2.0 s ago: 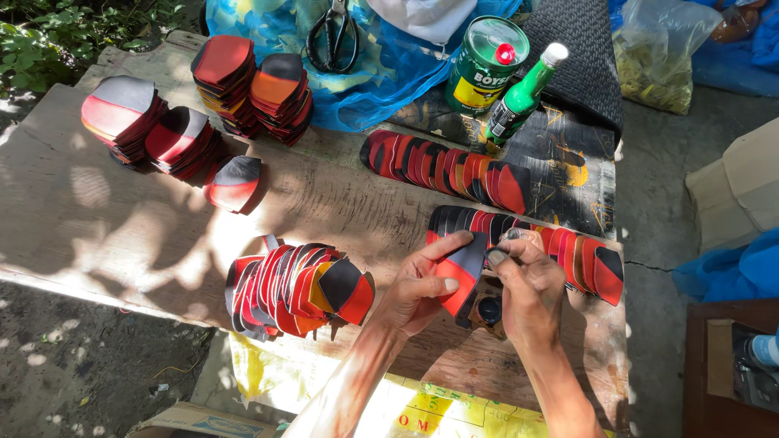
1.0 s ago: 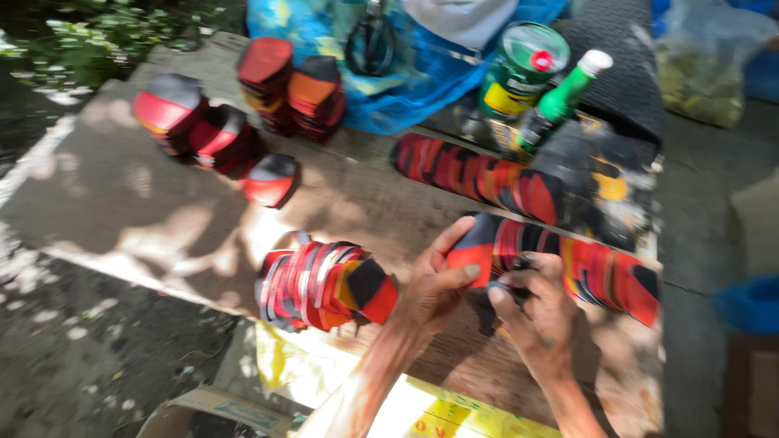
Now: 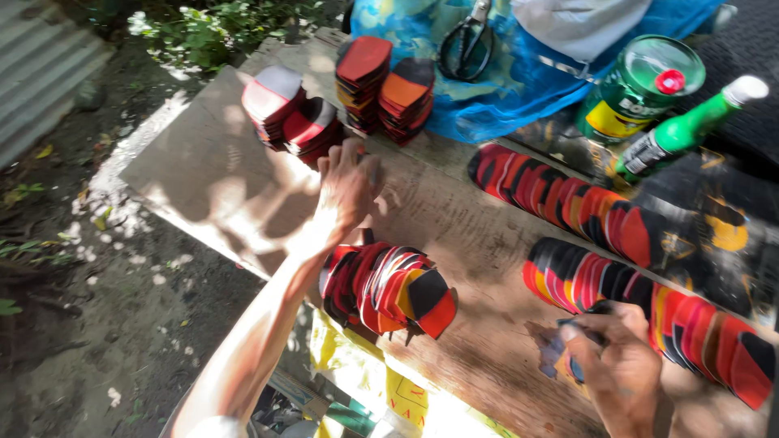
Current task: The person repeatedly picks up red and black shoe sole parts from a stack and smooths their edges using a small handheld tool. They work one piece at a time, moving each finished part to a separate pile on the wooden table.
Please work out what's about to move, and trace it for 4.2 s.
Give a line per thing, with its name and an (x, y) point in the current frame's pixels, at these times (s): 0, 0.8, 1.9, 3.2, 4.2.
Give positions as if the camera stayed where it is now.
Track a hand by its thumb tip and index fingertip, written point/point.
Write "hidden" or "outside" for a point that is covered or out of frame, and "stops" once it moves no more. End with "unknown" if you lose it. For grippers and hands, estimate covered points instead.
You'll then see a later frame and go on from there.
red and black sole piece: (431, 302) (490, 322) (543, 378) (535, 335) (557, 350)
small handheld edge tool: (568, 326) (625, 383) (637, 372) (611, 344) (616, 342)
left hand: (375, 189)/(383, 163) (470, 321)/(495, 330) (542, 379)/(557, 367) (533, 347)/(546, 309) (554, 365)/(571, 325)
right hand: (569, 333)/(577, 322) (633, 395)/(637, 389) (634, 377)/(648, 375) (612, 354)/(620, 345) (617, 350)/(615, 343)

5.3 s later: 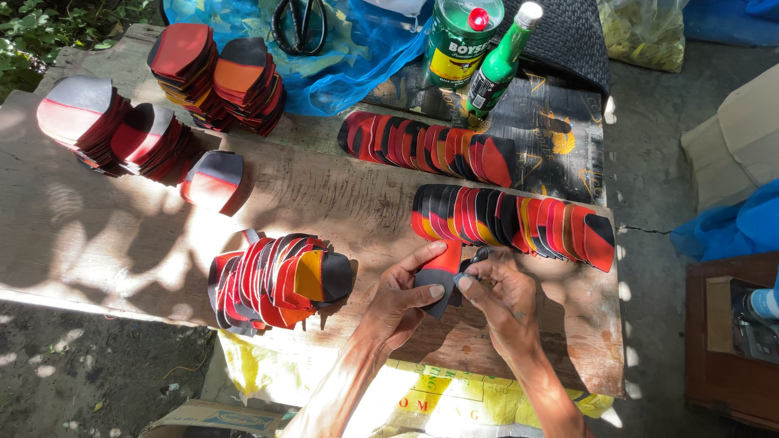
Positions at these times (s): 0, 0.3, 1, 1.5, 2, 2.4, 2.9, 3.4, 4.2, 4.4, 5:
red and black sole piece: (438, 275) (436, 270) (433, 260) (438, 265) (436, 273) (439, 279) (439, 291) (429, 295) (229, 172) (227, 172) (219, 174)
yellow and black sole piece: (324, 276) (324, 276) (324, 276) (324, 276) (324, 276) (324, 276) (324, 276) (324, 276) (324, 276) (324, 276) (345, 272)
small handheld edge tool: (460, 279) (455, 285) (450, 297) (459, 277) (465, 267) (466, 265) (473, 259) (480, 250) (446, 260) (447, 261) hidden
left hand: (440, 290)/(442, 247) (439, 287)/(442, 242) (438, 282)/(434, 232) (441, 295)/(442, 236) (441, 307)/(440, 243) (433, 315)/(445, 251) (427, 322)/(447, 259) (420, 320)/(441, 263) (231, 192)/(231, 162) (228, 192)/(222, 159) (323, 279)/(341, 249)
right hand: (464, 285)/(463, 279) (459, 290)/(460, 286) (453, 301)/(454, 293) (462, 283)/(464, 277) (466, 272)/(468, 263) (467, 270)/(467, 264) (473, 263)/(475, 259) (482, 258)/(483, 257) (447, 266)/(451, 255) (449, 267)/(455, 255) (483, 271)/(470, 259)

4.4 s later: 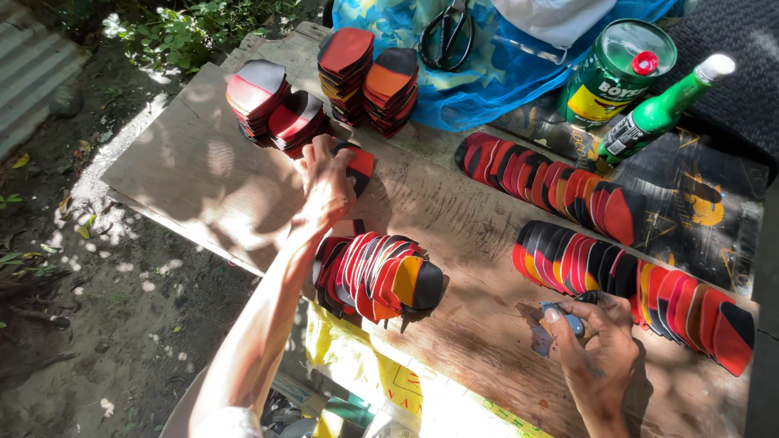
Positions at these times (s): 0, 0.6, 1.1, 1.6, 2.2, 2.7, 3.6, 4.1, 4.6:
yellow and black sole piece: (417, 282) (438, 287) (474, 303) (516, 331) (528, 326) (531, 333) (540, 309) stops
small handheld edge tool: (550, 309) hidden hidden (572, 319) (559, 322) (575, 316) (567, 316) (556, 326) (563, 318)
left hand: (349, 182)/(352, 153) (415, 288)/(439, 264) (464, 300)/(481, 279) (514, 322)/(520, 299) (527, 335)/(533, 293) (529, 345)/(539, 301) (542, 342)/(537, 272) (542, 339)/(538, 273) (543, 335)/(538, 272)
right hand: (552, 316)/(562, 305) (588, 331)/(576, 314) (587, 327)/(586, 313) (577, 327)/(580, 319) (564, 331)/(564, 322) (586, 325)/(585, 317) (570, 325)/(571, 322) (559, 332)/(560, 327) (568, 327)/(566, 317)

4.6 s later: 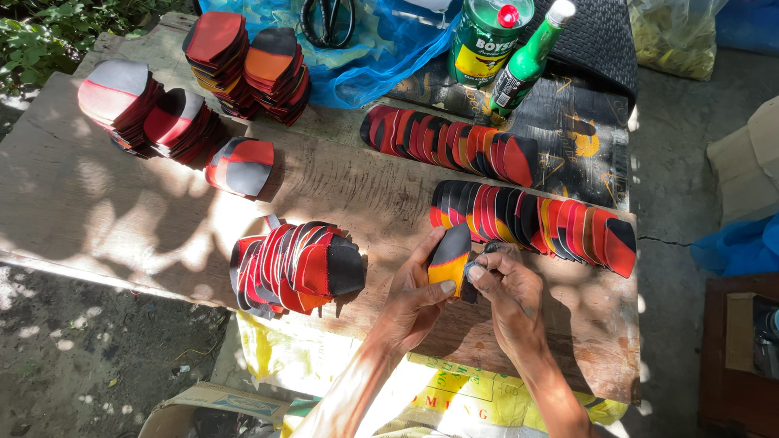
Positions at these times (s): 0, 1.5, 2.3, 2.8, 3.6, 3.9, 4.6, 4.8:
yellow and black sole piece: (449, 259) (445, 246) (452, 251) (458, 258) (458, 257) (460, 257) (450, 278) (386, 225)
small handheld edge tool: (471, 268) (480, 264) (483, 257) (488, 252) (488, 250) (490, 249) (504, 248) (500, 253)
left hand: (453, 287)/(444, 232) (454, 270)/(436, 219) (458, 275)/(444, 222) (461, 281)/(455, 227) (461, 279)/(453, 226) (460, 279)/(457, 227) (443, 288)/(456, 247) (370, 232)/(375, 197)
right hand: (476, 275)/(475, 266) (485, 270)/(482, 261) (490, 261)/(482, 255) (493, 256)/(490, 253) (493, 254)/(492, 248) (497, 253)/(495, 246) (515, 256)/(513, 246) (505, 260)/(507, 254)

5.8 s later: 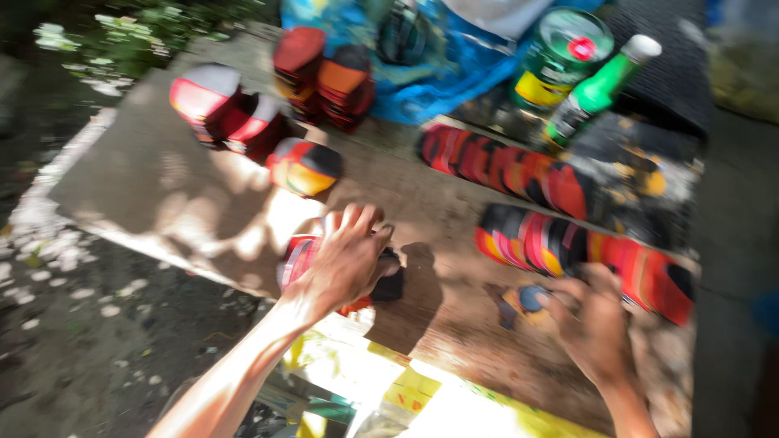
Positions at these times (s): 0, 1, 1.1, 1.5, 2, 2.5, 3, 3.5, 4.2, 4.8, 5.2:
black sole piece with red tip: (382, 280) (468, 301) (483, 305) (505, 311) (507, 318) (505, 319) (505, 304) (506, 303) (505, 312) (514, 292) (517, 292)
small handheld edge tool: (530, 291) (554, 292) (543, 296) (533, 298) (544, 292) (545, 287) (524, 306) (534, 284) (543, 282) (531, 297) (533, 300)
left hand: (383, 262)/(385, 235) (461, 311)/(464, 282) (476, 310)/(480, 281) (496, 314)/(506, 281) (497, 323)/(509, 289) (498, 323)/(509, 290) (499, 308)/(507, 273) (500, 315)/(507, 270) (498, 325)/(511, 282) (513, 303)/(515, 257) (515, 304)/(516, 257)
right hand: (549, 301)/(551, 285) (548, 298)/(558, 294) (543, 301)/(548, 295) (539, 304)/(537, 297) (549, 300)/(551, 292) (550, 295)/(548, 289) (527, 312)/(523, 307) (539, 290)/(536, 282) (547, 290)/(550, 283) (535, 308)/(535, 305) (537, 308)/(538, 304)

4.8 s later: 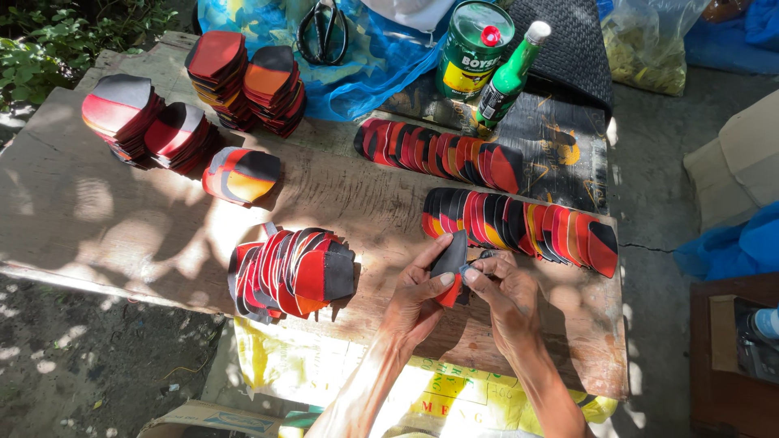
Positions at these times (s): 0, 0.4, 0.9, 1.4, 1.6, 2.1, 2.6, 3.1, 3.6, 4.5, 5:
black sole piece with red tip: (448, 266) (449, 265) (446, 260) (441, 256) (443, 254) (443, 255) (444, 253) (448, 262) (447, 261) (447, 262) (274, 165)
small handheld edge tool: (466, 271) (468, 273) (464, 282) (461, 289) (461, 282) (461, 278) (461, 281) (470, 264) (466, 274) stops
left hand: (450, 278)/(449, 237) (452, 279)/(450, 237) (449, 276)/(445, 232) (448, 280)/(440, 229) (449, 279)/(441, 229) (451, 280)/(441, 229) (444, 276)/(442, 229) (451, 290)/(451, 235) (452, 292)/(447, 232) (455, 292)/(447, 234) (274, 166)/(269, 136)
right hand: (471, 280)/(471, 278) (472, 280)/(474, 276) (463, 289)/(467, 287) (462, 294)/(467, 288) (463, 288)/(466, 281) (463, 285)/(466, 278) (462, 291)/(462, 284) (473, 267)/(475, 263) (468, 278)/(471, 273) (472, 287)/(473, 284) (472, 286)/(475, 278)

